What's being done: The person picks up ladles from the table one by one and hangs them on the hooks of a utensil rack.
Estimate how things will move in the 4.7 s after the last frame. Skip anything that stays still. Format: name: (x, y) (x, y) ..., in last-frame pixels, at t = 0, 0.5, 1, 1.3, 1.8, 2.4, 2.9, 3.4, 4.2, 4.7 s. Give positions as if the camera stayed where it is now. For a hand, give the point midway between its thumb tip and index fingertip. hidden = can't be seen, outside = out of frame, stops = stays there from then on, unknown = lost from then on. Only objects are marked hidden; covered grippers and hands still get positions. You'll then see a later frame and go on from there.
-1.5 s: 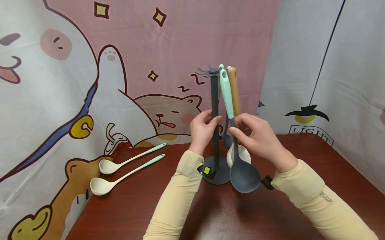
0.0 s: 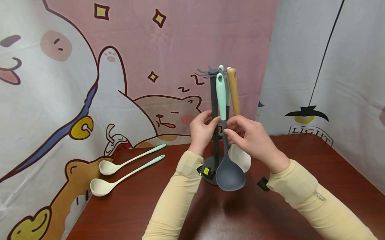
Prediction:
right hand: (228, 132) (242, 113) (247, 86) (244, 76) (243, 69) (235, 67) (232, 68) stops

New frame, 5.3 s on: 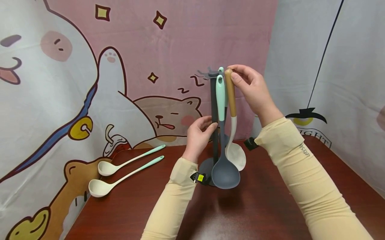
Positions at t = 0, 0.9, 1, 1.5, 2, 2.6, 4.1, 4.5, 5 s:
cream ladle with mint handle: (125, 177) (125, 177) (125, 177) (125, 177) (125, 177) (125, 177) (125, 177) (125, 178) (132, 173)
left hand: (218, 121) (211, 131) (210, 132) (200, 137) (194, 143) (180, 148) (147, 167) (144, 167) (150, 164)

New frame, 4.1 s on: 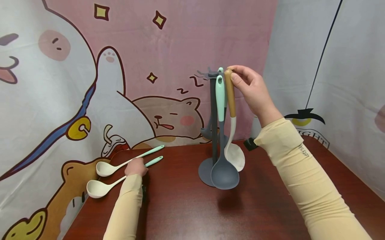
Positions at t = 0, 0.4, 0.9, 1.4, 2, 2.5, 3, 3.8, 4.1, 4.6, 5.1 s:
cream ladle with mint handle: (124, 178) (124, 178) (131, 173) (151, 159) (180, 127) (191, 119) (201, 121) (205, 119) stops
cream ladle with mint handle: (129, 161) (129, 161) (129, 161) (129, 161) (129, 161) (129, 161) (129, 161) (129, 161) (129, 161) (130, 164) (139, 159)
left hand: (146, 168) (142, 168) (148, 165) (167, 149) (184, 116) (196, 106) (200, 112) (146, 152) (141, 160) (139, 164) (147, 158)

